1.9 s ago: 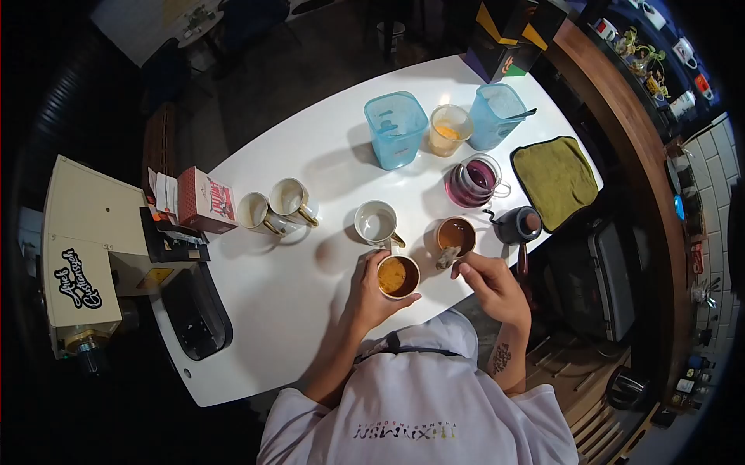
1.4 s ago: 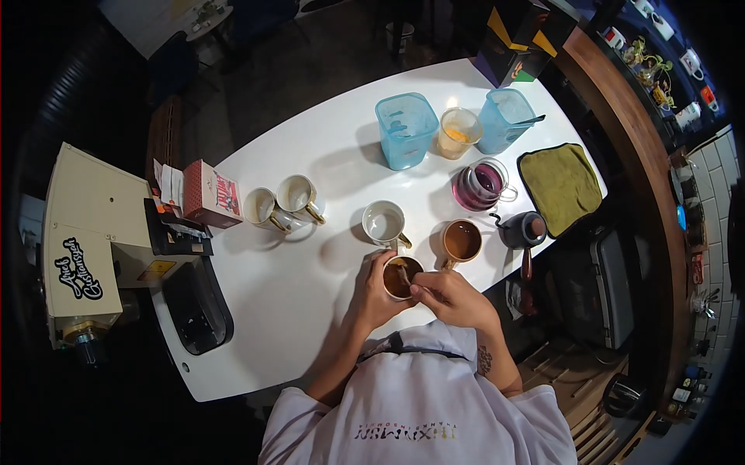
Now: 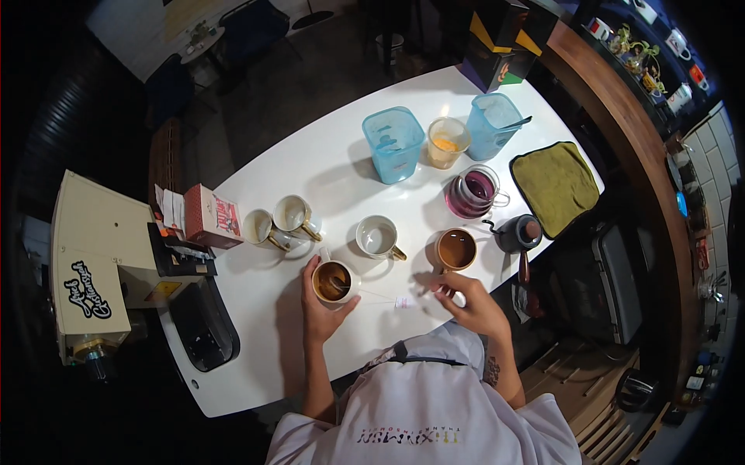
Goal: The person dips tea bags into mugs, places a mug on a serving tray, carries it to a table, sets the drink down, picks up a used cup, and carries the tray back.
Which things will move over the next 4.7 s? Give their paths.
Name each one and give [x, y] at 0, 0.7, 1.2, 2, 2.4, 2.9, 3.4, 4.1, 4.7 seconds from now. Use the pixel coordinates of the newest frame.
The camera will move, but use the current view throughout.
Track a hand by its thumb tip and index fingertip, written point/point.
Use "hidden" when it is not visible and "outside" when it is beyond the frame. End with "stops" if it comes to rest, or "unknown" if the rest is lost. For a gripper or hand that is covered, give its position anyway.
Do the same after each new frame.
white mug of amber tea: [333, 281] [331, 281] [331, 281] [331, 281] [331, 281] [331, 281] [346, 284] [356, 279] [354, 276]
white mug with gold handle: [376, 236] [378, 237] [398, 248] [412, 255] stops
tea bag with string and tag: [336, 282] [336, 284] [336, 284] [336, 284] [336, 284] [336, 284] [346, 286] [357, 283] [356, 279]
left hand: [357, 296]/[320, 260] [402, 252]/[360, 216] [416, 267]/[387, 224] [429, 271]/[405, 230] [388, 290]/[367, 247] [345, 302]/[301, 265] [360, 302]/[323, 265] [371, 300]/[337, 259] [367, 297]/[335, 256]
right hand: [436, 299]/[430, 287] [516, 264]/[545, 230] [519, 261]/[544, 226] [520, 257]/[542, 225] [509, 254]/[520, 233] [417, 297]/[415, 288] [382, 312]/[375, 289] [384, 303]/[385, 301] [396, 306]/[401, 300]

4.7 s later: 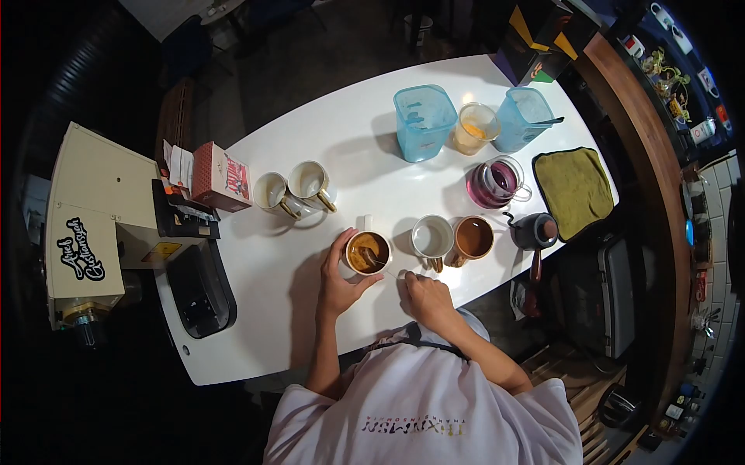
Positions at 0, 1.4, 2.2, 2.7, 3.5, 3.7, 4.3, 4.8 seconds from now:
white mug of amber tea: [367, 252] [382, 249] [387, 248] [387, 248] [387, 248] [387, 248] hidden hidden
tea bag with string and tag: [369, 256] [413, 246] [424, 239] [428, 239] [431, 239] [430, 238] [445, 244] [442, 242]
black gooseneck kettle: [533, 231] [533, 231] [533, 231] [533, 231] [535, 232] [534, 237] [520, 227] [513, 224]
left hand: [378, 276]/[350, 230] [394, 271]/[370, 227] [398, 280]/[385, 240] [412, 286]/[427, 281] [398, 251]/[409, 232] [407, 238]/[420, 227] [441, 233]/[460, 226] [437, 231]/[449, 225]
right hand: [406, 288]/[412, 283] [447, 229]/[441, 231] [415, 283]/[407, 282] [425, 335]/[410, 314] [531, 256]/[559, 226] [534, 262]/[562, 231] [520, 270]/[543, 221] [517, 269]/[529, 219]

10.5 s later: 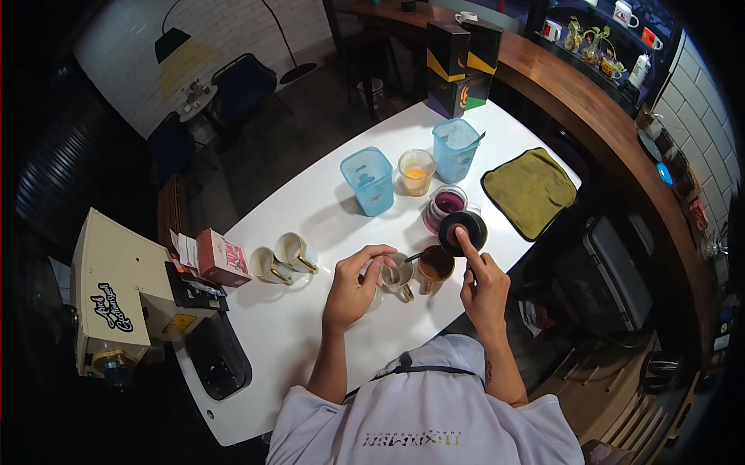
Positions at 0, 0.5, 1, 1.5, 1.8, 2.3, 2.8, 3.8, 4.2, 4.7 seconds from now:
black gooseneck kettle: [462, 234] [460, 232] [459, 232] [461, 232] [461, 233] [460, 232] [460, 233] [504, 244] [499, 246] [498, 243]
right hand: [475, 274]/[464, 229] [474, 273]/[461, 228] [473, 273]/[460, 228] [474, 273]/[460, 227] [472, 272]/[460, 228] [471, 271]/[460, 228] [472, 271]/[461, 227] [509, 271]/[520, 231] [503, 267]/[515, 231] [500, 265]/[514, 230]

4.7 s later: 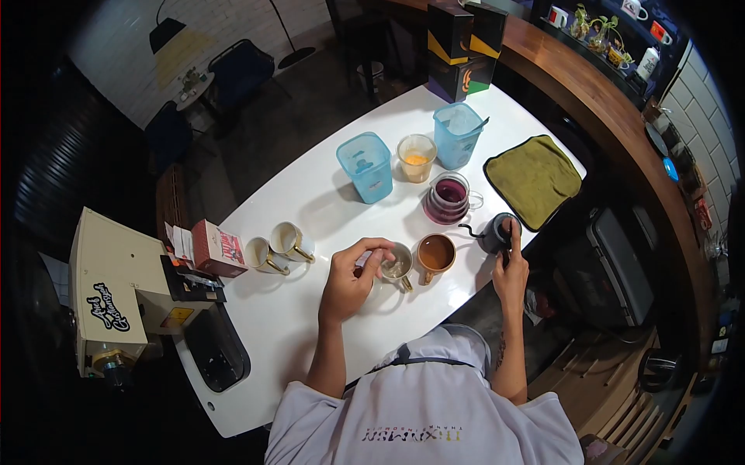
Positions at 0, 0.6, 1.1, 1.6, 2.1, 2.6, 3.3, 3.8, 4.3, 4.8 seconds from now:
left hand: [381, 251]/[391, 246] [361, 270]/[361, 245] [371, 277]/[365, 265] [386, 289]/[375, 247] [404, 281]/[381, 241] [409, 283]/[382, 247] stops
right hand: [502, 257]/[518, 221] [491, 252]/[501, 229] [375, 291]/[371, 274] [385, 261]/[386, 264] [386, 266]/[396, 270] [400, 261]/[397, 265] [402, 257]/[400, 266] [387, 246]/[386, 252] [428, 263]/[431, 253] [395, 282]/[396, 281]

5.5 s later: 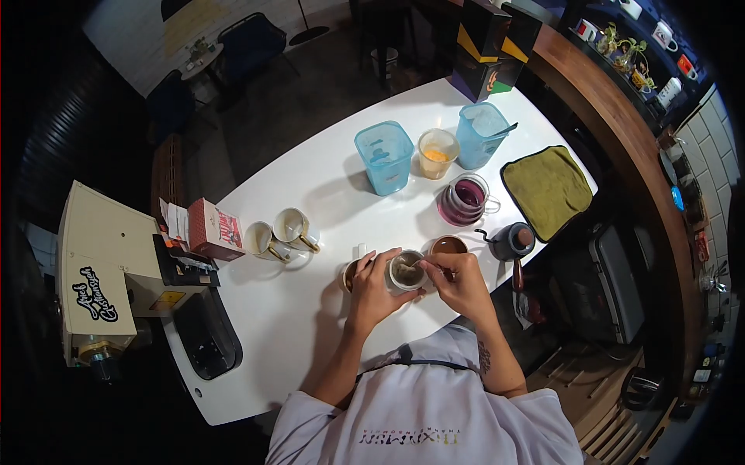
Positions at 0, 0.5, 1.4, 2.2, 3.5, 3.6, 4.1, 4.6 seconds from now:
right hand: [424, 265]/[425, 264] [426, 265]/[427, 263] [425, 271]/[424, 268] [424, 272]/[419, 266] [417, 276]/[412, 271] [417, 276]/[410, 271] [424, 274]/[413, 263] [429, 280]/[418, 270]

